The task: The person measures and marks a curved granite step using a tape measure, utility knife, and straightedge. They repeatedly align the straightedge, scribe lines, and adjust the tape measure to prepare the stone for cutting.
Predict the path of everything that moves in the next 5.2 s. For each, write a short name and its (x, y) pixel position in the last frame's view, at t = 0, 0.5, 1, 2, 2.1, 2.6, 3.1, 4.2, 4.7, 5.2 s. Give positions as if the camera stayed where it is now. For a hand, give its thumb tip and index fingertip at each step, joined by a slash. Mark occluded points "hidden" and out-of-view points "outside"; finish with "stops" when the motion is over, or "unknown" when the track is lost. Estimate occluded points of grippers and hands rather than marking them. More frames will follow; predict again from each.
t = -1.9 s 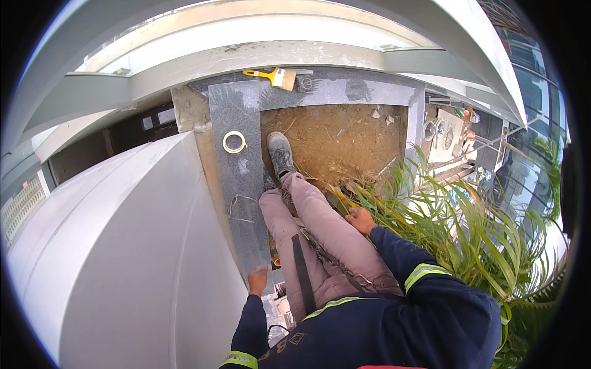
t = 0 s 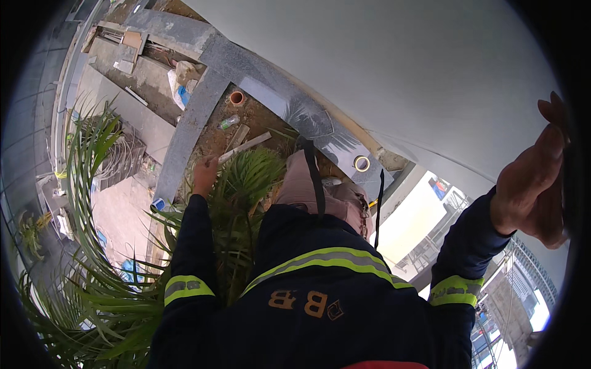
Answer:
left hand: (217, 160)/(215, 158) (198, 229)/(196, 232) (218, 211)/(220, 212) (165, 169)/(169, 173) (158, 162)/(163, 166) (110, 94)/(114, 99) (109, 29)/(111, 32) outside outside outside

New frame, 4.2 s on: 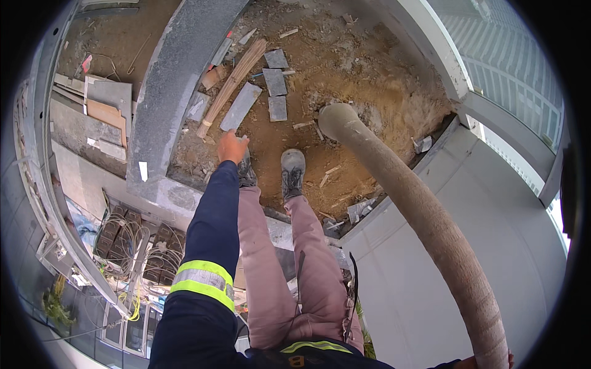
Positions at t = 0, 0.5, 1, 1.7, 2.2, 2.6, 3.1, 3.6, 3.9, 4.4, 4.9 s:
long gray granite slab: (351, 220) (351, 220) (351, 220) (351, 220) (351, 220) (351, 220) (351, 220) (351, 220) (351, 220) (331, 201) (336, 212)
small rectangular granite offcut: (241, 107) (243, 95) (279, 130) (298, 241) (270, 306) (321, 319) (321, 343) (319, 316) (314, 289) (316, 267) (315, 261)
left hand: (247, 137)/(234, 128) (247, 108)/(234, 92) (286, 124)/(283, 125) (312, 230)/(309, 234) (310, 295)/(305, 275) (327, 319)/(320, 308) (322, 340)/(320, 336) (322, 310)/(315, 305) (330, 267)/(325, 257) (329, 241)/(336, 232) (328, 236)/(331, 228)

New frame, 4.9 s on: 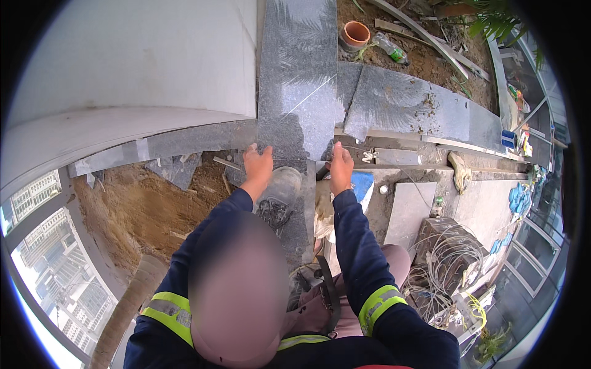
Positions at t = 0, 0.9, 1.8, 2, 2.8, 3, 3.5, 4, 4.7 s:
long gray granite slab: (297, 60) (305, 53) (306, 54) (304, 55) (305, 61) (311, 57) (314, 57) (320, 56) (332, 55)
small rectangular granite offcut: (366, 101) (366, 101) (372, 103) (365, 108) (356, 123) (354, 125) hidden hidden hidden
left hand: (268, 147)/(256, 144) (259, 147)/(259, 147) (252, 142)/(266, 147) (251, 143)/(263, 149) (256, 142)/(268, 148) (263, 143)/(273, 149) (272, 142)/(277, 148) (277, 142)/(271, 145) (323, 142)/(327, 115)
right hand: (340, 142)/(336, 147) (336, 144)/(326, 147) (367, 125)/(362, 132) (368, 136)/(367, 136) (361, 119)/(371, 115) (361, 124)/(364, 123) (343, 142)/(336, 148) (341, 143)/(340, 147) (340, 173)/(349, 162)

